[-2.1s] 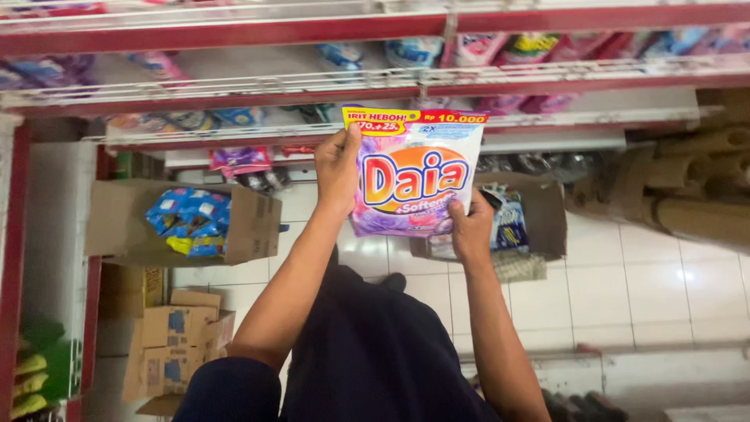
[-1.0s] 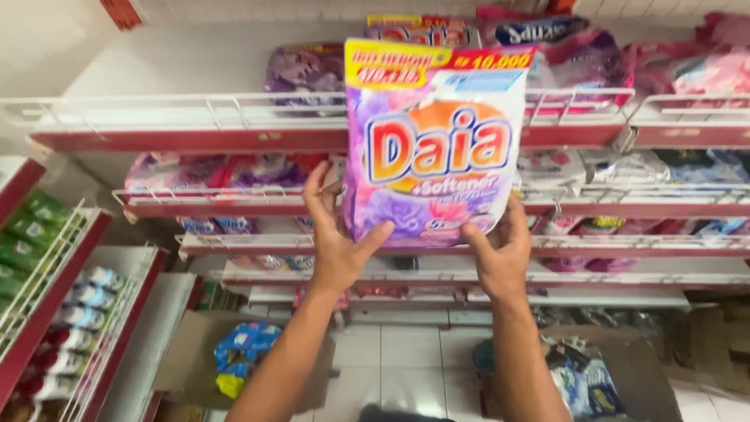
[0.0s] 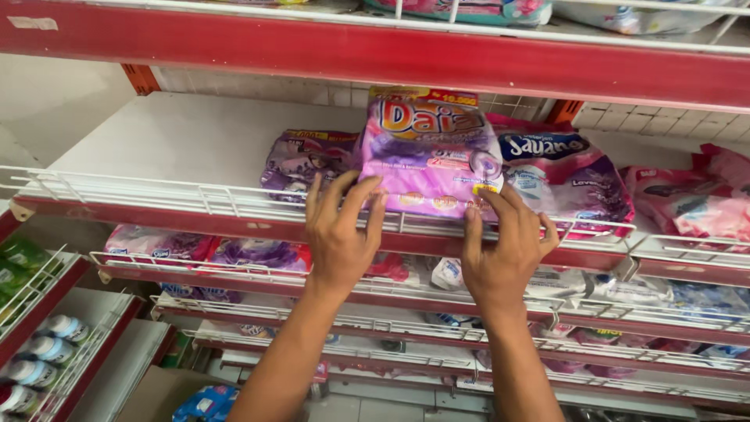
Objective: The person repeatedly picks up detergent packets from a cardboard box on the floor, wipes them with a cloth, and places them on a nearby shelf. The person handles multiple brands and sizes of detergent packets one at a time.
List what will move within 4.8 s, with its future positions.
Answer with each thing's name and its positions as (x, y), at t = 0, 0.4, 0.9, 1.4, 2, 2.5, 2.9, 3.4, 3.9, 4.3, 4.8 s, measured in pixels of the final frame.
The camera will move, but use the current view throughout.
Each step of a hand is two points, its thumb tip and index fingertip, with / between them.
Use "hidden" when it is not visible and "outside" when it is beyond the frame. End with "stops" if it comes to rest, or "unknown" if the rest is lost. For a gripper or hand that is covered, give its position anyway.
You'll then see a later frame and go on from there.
purple and white Daia detergent packet: (430, 150) (436, 150) (432, 171) hidden hidden hidden hidden hidden hidden hidden hidden
left hand: (383, 199)/(374, 178) (394, 203)/(386, 179) (549, 352)/(551, 349) outside outside outside outside outside outside outside outside
right hand: (468, 211)/(484, 192) (465, 215)/(486, 190) (594, 343)/(598, 327) outside outside outside outside outside outside outside outside

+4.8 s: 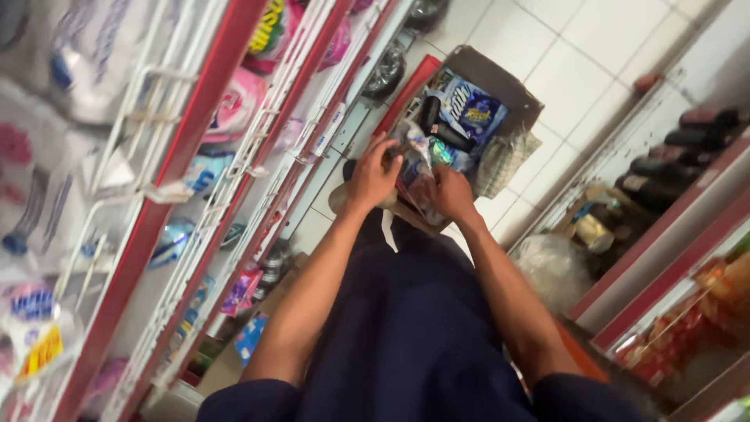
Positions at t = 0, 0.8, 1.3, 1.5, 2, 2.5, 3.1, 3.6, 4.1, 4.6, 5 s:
white Klin Smart detergent packet: (416, 173) (321, 258) (293, 336) (304, 349) (325, 312) (365, 253) (380, 223) (385, 210) (359, 223) (330, 200) (321, 200)
black handheld barcode scanner: (441, 124) (441, 124) (441, 124) (441, 124) (441, 124) (441, 124) (450, 100) (436, 97) (454, 113) (433, 198) (427, 221)
left hand: (400, 159)/(394, 140) (310, 239)/(312, 205) (292, 319)/(285, 288) (303, 328)/(295, 295) (313, 291)/(317, 258) (379, 205)/(395, 186) (370, 196)/(395, 172) (366, 198)/(389, 170) (353, 193)/(373, 172) (329, 167)/(343, 143) (324, 170)/(334, 149)
right hand: (426, 177)/(435, 179) (368, 239)/(370, 211) (324, 290)/(324, 265) (330, 301)/(333, 275) (370, 301)/(364, 253) (394, 323)/(374, 271) (458, 135)/(460, 128) (454, 145)/(445, 127) (474, 178)/(451, 124) (440, 227)/(440, 215) (434, 249)/(430, 226)

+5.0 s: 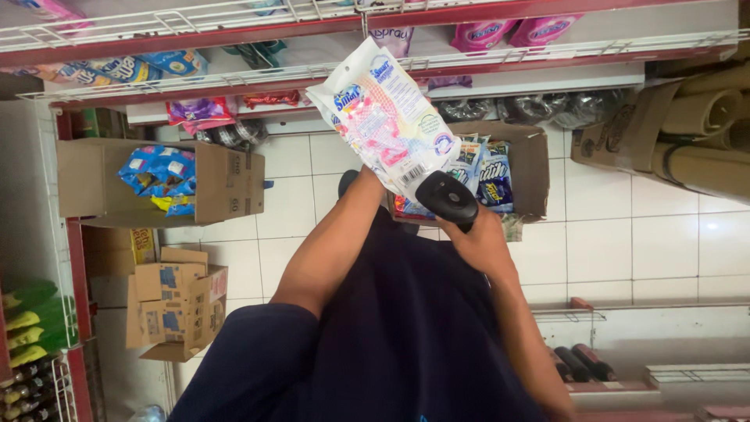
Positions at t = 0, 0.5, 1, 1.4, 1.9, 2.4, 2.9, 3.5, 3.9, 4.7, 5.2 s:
white Klin Smart detergent packet: (384, 121) (383, 150) (408, 157) (451, 139) (449, 102) (438, 36) outside outside outside outside outside
black handheld barcode scanner: (446, 199) (479, 185) (436, 158) stops
left hand: (396, 106)/(416, 101) (402, 134)/(418, 134) (409, 137)/(423, 135) (424, 148)/(415, 127) (399, 155)/(377, 101) (383, 107)/(354, 46) outside outside outside outside outside
right hand: (440, 218)/(448, 203) (470, 193)/(476, 191) (454, 191)/(462, 161) (475, 167)/(487, 138) (478, 150)/(489, 115) (444, 152)/(455, 110) (485, 56)/(512, 7) outside outside outside outside

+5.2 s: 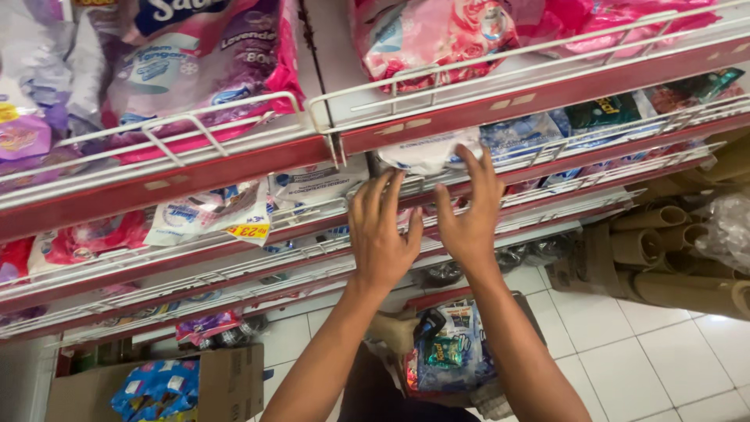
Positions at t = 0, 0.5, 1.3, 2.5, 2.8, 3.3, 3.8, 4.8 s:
white Klin Smart detergent packet: (429, 152) (387, 150) hidden hidden hidden hidden hidden hidden
checkered cloth: hidden hidden (506, 386) (492, 376) (514, 375) (517, 334) (487, 307) (442, 344)
blue detergent packet with green sachet: (446, 356) (446, 356) (423, 349) (448, 342) (460, 339) (468, 322) (431, 323) (416, 273)
left hand: (416, 210)/(399, 173) (471, 290)/(471, 287) (432, 369)/(417, 348) (443, 334)/(438, 330) (456, 340)/(454, 335) (458, 329)/(457, 316) (421, 327)/(427, 311) (377, 275)/(399, 267)
right hand: (439, 189)/(461, 151) (497, 272)/(484, 278) (470, 387)/(478, 381) (488, 387)/(490, 391) (512, 384)/(515, 394) (496, 353)/(510, 350) (462, 326)/(477, 299) (453, 364)/(453, 334)

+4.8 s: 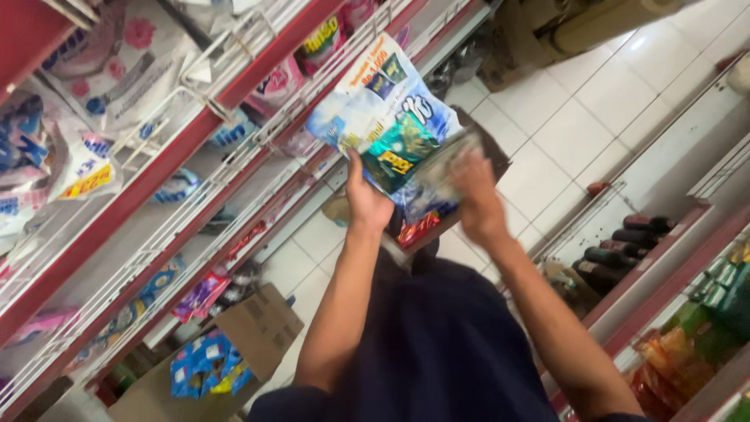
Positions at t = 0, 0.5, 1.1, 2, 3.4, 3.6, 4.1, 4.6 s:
checkered cloth: (445, 173) (403, 191) (483, 87) (487, 96) hidden hidden hidden hidden
blue detergent packet with green sachet: (389, 129) (392, 152) (444, 157) (461, 156) (480, 122) (468, 117) outside outside
left hand: (350, 151)/(369, 132) (383, 141)/(413, 127) (442, 136)/(460, 118) (461, 152)/(463, 139) (446, 122)/(441, 123) (442, 118)/(428, 116) outside outside
right hand: (468, 190)/(454, 162) (450, 215)/(413, 196) (498, 127)/(489, 104) (501, 120)/(502, 102) (525, 112)/(505, 112) (509, 123)/(501, 90) (506, 28)/outside outside

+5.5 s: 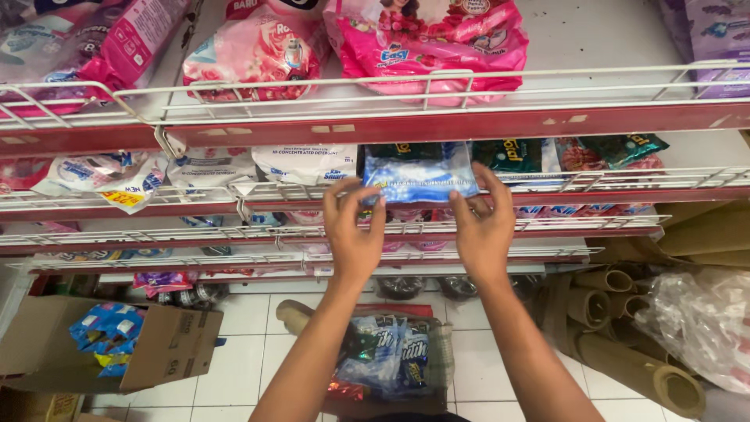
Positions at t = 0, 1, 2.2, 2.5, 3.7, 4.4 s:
checkered cloth: (439, 355) (439, 355) (439, 355) (439, 355) (434, 346) outside
blue detergent packet with green sachet: (377, 351) (377, 351) (391, 328) (392, 326) (388, 345) (440, 383)
left hand: (381, 200)/(377, 189) (405, 249)/(404, 232) (372, 380)/(371, 363) (372, 377)/(369, 363) (378, 360)/(377, 347) (426, 382)/(434, 374)
right hand: (453, 194)/(472, 171) (433, 236)/(439, 222) (388, 358)/(397, 350) (386, 350)/(391, 358) (428, 365)/(430, 361) outside

